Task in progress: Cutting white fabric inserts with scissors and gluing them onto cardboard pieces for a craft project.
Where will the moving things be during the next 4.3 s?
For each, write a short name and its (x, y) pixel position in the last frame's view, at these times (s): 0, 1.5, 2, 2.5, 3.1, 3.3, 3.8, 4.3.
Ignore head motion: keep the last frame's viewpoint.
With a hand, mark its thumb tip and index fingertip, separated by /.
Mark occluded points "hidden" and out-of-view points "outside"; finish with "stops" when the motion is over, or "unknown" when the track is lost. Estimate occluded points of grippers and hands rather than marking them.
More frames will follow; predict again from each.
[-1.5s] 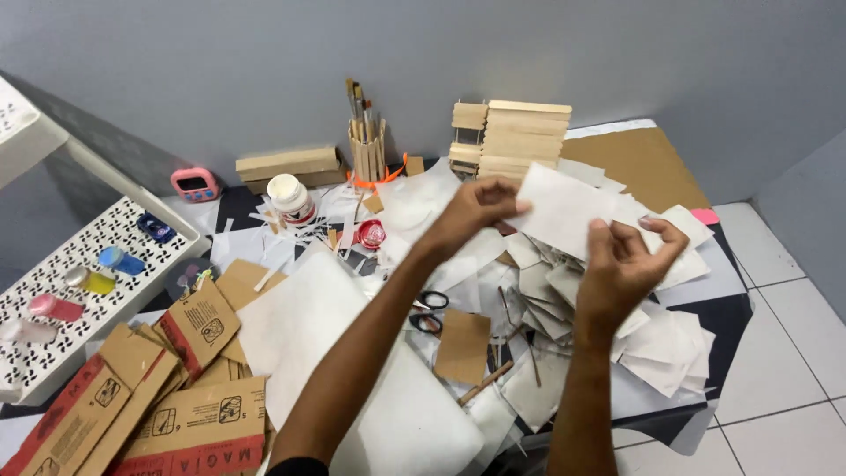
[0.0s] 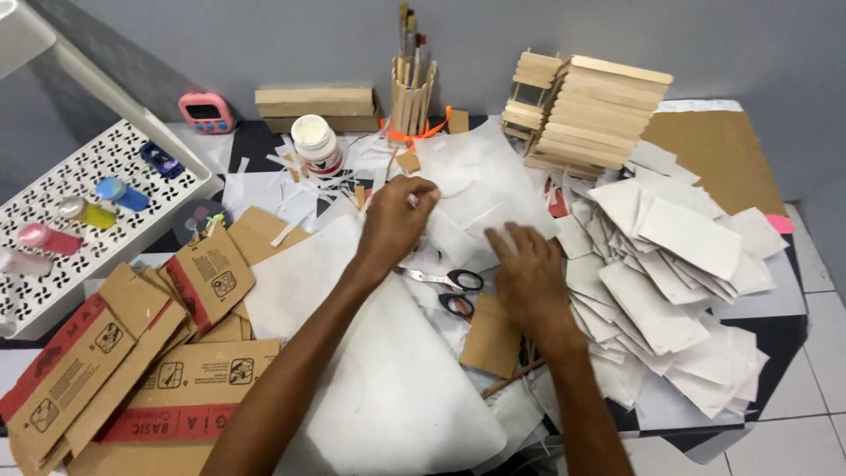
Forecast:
small brown cardboard rectangle: (492, 337) (492, 337) (491, 337) (468, 268) (427, 237) (427, 235) (415, 244) (396, 218)
thin white fabric sheet: (476, 196) (451, 195) (440, 226) (434, 216) (459, 263) stops
left hand: (436, 192)/(437, 188) (395, 198)/(374, 179) (404, 209)/(385, 173) (435, 221)/(440, 193) (403, 205)/(413, 211) (399, 204)/(405, 211) (363, 231)/(426, 193) (338, 234)/(391, 169)
right hand: (503, 273)/(488, 232) (527, 213)/(577, 165) (498, 325)/(510, 240) (472, 247)/(498, 152) (439, 215)/(468, 141) (436, 201)/(466, 140) (411, 224)/(437, 155) (383, 263)/(427, 168)

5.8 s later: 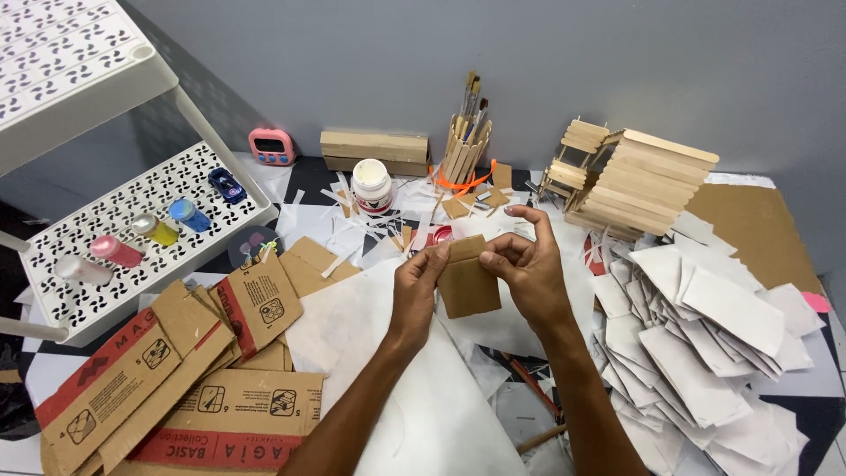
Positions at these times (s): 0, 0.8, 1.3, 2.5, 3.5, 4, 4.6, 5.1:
small brown cardboard rectangle: (467, 278) (395, 251) (396, 252) (404, 247) (444, 270) (447, 272) (450, 273) (433, 257)
left hand: (447, 238)/(463, 252) (355, 235)/(371, 237) (364, 235)/(375, 238) (399, 225)/(393, 222) (454, 240)/(447, 269) (457, 242)/(445, 275) (461, 244)/(447, 279) (415, 225)/(430, 243)
right hand: (482, 255)/(508, 209) (390, 189)/(376, 170) (388, 200)/(382, 185) (390, 192)/(396, 166) (457, 279)/(465, 231) (462, 277)/(461, 233) (467, 273)/(466, 232) (465, 282)/(480, 236)

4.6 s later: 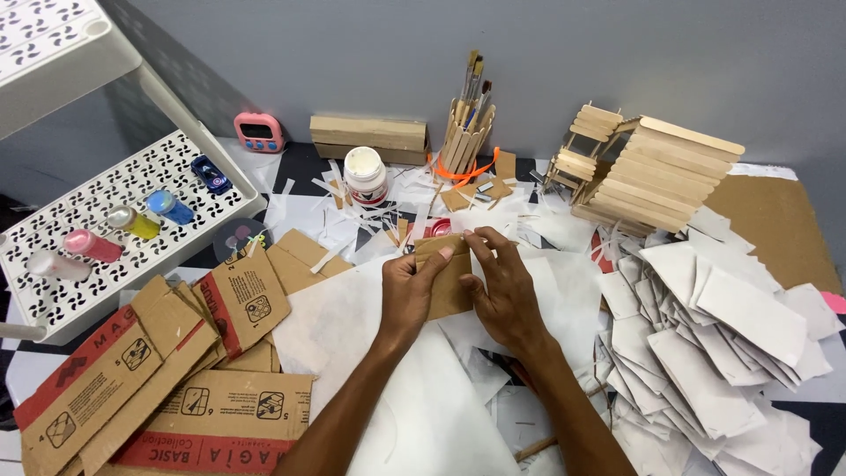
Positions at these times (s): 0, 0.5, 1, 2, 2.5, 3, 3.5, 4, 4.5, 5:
small brown cardboard rectangle: (446, 275) (426, 258) (423, 241) (417, 239) (418, 238) (468, 252) (451, 250) (430, 239) stops
left hand: (458, 245)/(442, 282) (408, 224)/(424, 242) (448, 237)/(441, 241) (445, 237)/(438, 245) (431, 228)/(441, 239) (472, 262)/(466, 268) (467, 255)/(458, 251) (443, 244)/(439, 239) (435, 239)/(429, 232) (440, 241)/(431, 233)
right hand: (464, 275)/(464, 230) (462, 284)/(479, 235) (466, 278)/(470, 246) (486, 269)/(459, 254) (475, 269)/(492, 237) (506, 257)/(548, 224) (493, 263)/(512, 232) (475, 274)/(472, 243) (495, 260)/(481, 240) (489, 262)/(466, 242)

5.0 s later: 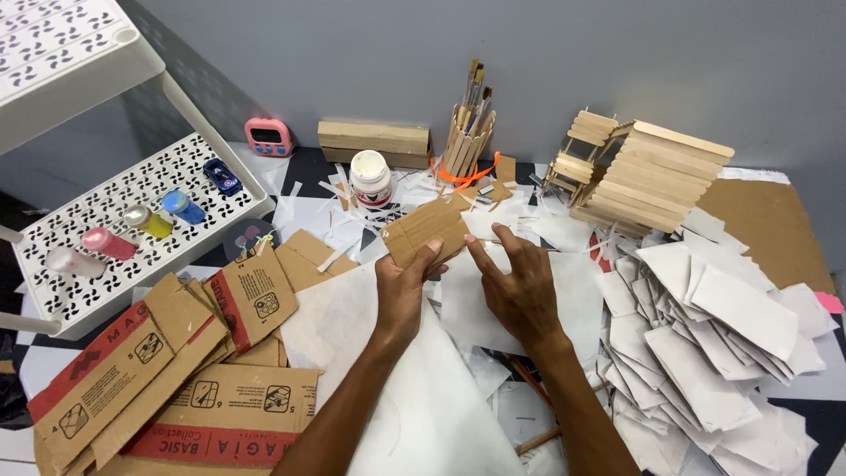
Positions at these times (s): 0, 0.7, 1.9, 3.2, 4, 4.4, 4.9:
left hand: (441, 239)/(433, 232) (438, 237)/(441, 250) (435, 237)/(441, 252) (439, 239)/(444, 256) (436, 241)/(442, 256) (425, 238)/(430, 255) (427, 238)/(430, 261)
right hand: (489, 261)/(466, 240) (461, 284)/(440, 267) (471, 275)/(436, 266) (474, 277)/(443, 271) (459, 286)/(450, 249) (461, 283)/(429, 263) (473, 278)/(434, 265)

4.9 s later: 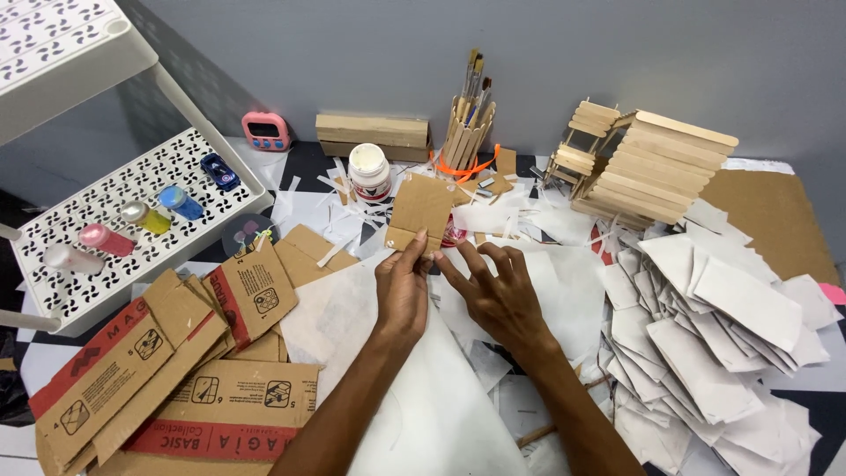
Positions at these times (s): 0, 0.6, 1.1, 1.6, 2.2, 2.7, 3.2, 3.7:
small brown cardboard rectangle: (419, 216) (449, 236) (468, 263) (458, 274) (453, 271) (455, 266) (426, 245) (412, 219)
thin white fabric sheet: (545, 291) (545, 291) (545, 291) (545, 291) (545, 291) (545, 291) (545, 291) (520, 298)
left hand: (427, 231)/(430, 255) (453, 242)/(448, 263) (478, 261)/(477, 261) (469, 257)/(465, 258) (462, 251)/(462, 245) (473, 252)/(470, 246) (411, 223)/(421, 223) (392, 214)/(402, 201)
right hand: (474, 271)/(434, 259) (488, 262)/(481, 236) (492, 258)/(518, 210) (492, 261)/(486, 228) (521, 252)/(497, 227) (518, 253)/(477, 233) (465, 276)/(466, 224) (498, 259)/(499, 185)

